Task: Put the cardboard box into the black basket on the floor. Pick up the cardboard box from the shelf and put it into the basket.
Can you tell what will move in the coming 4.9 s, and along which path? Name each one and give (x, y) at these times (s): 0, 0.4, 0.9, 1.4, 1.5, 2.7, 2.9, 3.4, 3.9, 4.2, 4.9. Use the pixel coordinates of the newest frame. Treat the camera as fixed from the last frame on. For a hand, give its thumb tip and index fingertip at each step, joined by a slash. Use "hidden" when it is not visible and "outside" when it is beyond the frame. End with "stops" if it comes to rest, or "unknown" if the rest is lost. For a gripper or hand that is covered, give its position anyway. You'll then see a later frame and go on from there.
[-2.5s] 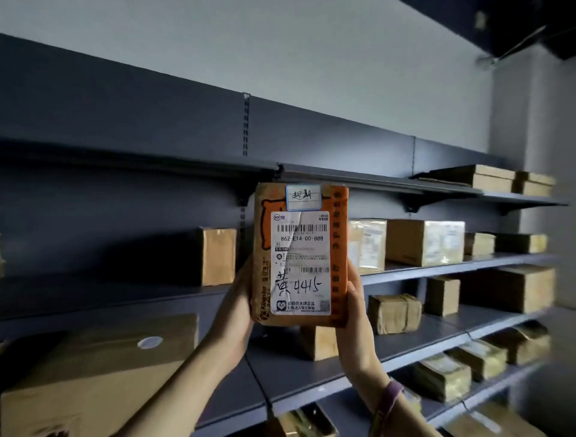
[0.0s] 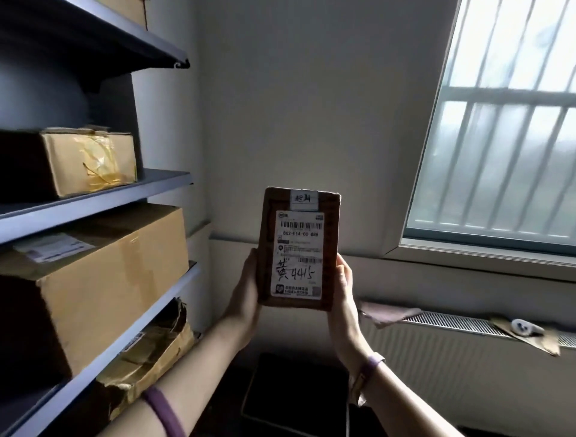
small orange parcel with white label: (299, 249) (283, 247) (279, 307) (279, 379) (279, 385) (271, 390) (271, 390) (271, 390) hidden hidden hidden
left hand: (257, 249)/(292, 254) (258, 244)/(274, 252) (267, 305)/(275, 310) (267, 375)/(270, 382) (267, 383)/(268, 384) (270, 345)/(266, 340) (268, 311)/(264, 308) (245, 240)/(240, 237) (138, 247)/(118, 239) outside unknown
right hand: (334, 265)/(324, 251) (301, 252)/(297, 248) (292, 307)/(291, 308) (285, 380)/(288, 380) (284, 387)/(287, 387) (277, 343)/(282, 344) (275, 310)/(280, 309) (251, 240)/(253, 234) (151, 242)/(142, 227) outside unknown

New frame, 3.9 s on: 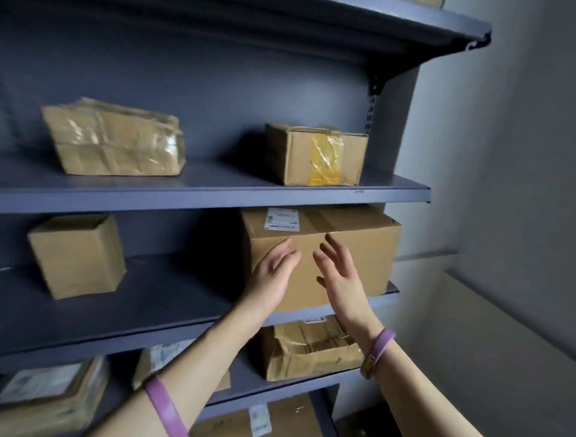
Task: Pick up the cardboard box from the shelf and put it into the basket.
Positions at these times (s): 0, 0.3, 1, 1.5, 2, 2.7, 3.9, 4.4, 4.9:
left hand: (298, 250)/(295, 234) (68, 252)/(73, 232) unknown
right hand: (315, 250)/(322, 231) (103, 256)/(122, 227) unknown

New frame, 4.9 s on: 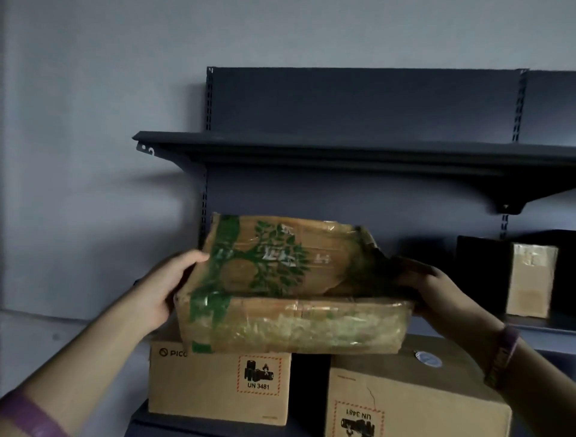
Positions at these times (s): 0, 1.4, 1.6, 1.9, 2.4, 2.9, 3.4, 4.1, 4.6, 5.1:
taped cardboard box with green tree print: (292, 287) (295, 230) (303, 220) (269, 212) (272, 213) (282, 236) (279, 237) (575, 284) hidden hidden
left hand: (216, 259)/(221, 265) (233, 285)/(233, 282) (207, 271)/(202, 257) (195, 244)/(181, 218) (197, 262)/(196, 236) (171, 244)/(196, 231) (181, 264)/(193, 246) (402, 246)/(389, 246) outside unknown

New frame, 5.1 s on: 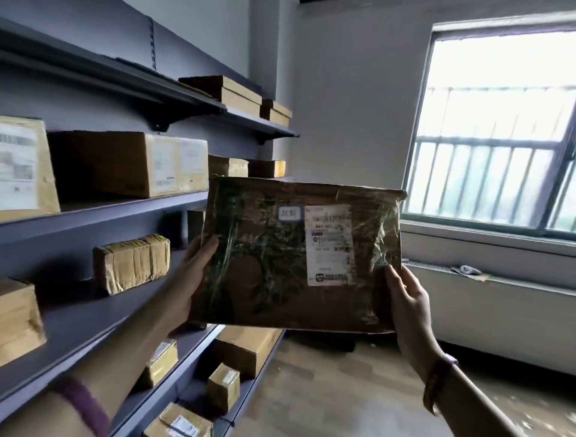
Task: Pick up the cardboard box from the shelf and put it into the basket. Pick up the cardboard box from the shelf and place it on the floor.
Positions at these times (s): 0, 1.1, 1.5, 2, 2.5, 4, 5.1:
taped cardboard box with green tree print: (299, 255) (361, 195) (351, 195) (339, 207) (341, 247) (339, 314) (337, 252)
left hand: (218, 237)/(223, 233) (330, 198)/(331, 198) (326, 197)/(330, 203) (319, 209)/(324, 213) (323, 246)/(323, 245) (327, 311)/(324, 307) (322, 235)/(319, 234)
right hand: (385, 265)/(375, 261) (392, 211)/(387, 211) (377, 209)/(373, 210) (362, 218)/(359, 218) (358, 256)/(355, 255) (346, 317)/(351, 314) (330, 240)/(332, 240)

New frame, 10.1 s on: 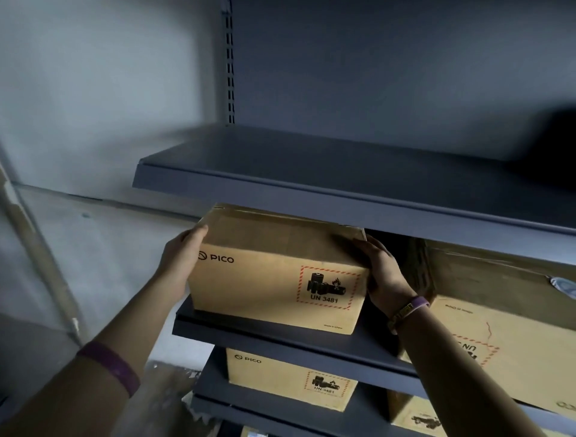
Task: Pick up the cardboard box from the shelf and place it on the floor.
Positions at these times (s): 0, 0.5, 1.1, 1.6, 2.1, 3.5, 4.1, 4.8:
PICO cardboard box marked 12: (279, 268) (276, 308) outside outside outside outside outside outside
left hand: (204, 224)/(208, 231) (175, 278)/(183, 285) outside unknown
right hand: (354, 240)/(348, 234) (374, 280)/(362, 266) outside outside unknown

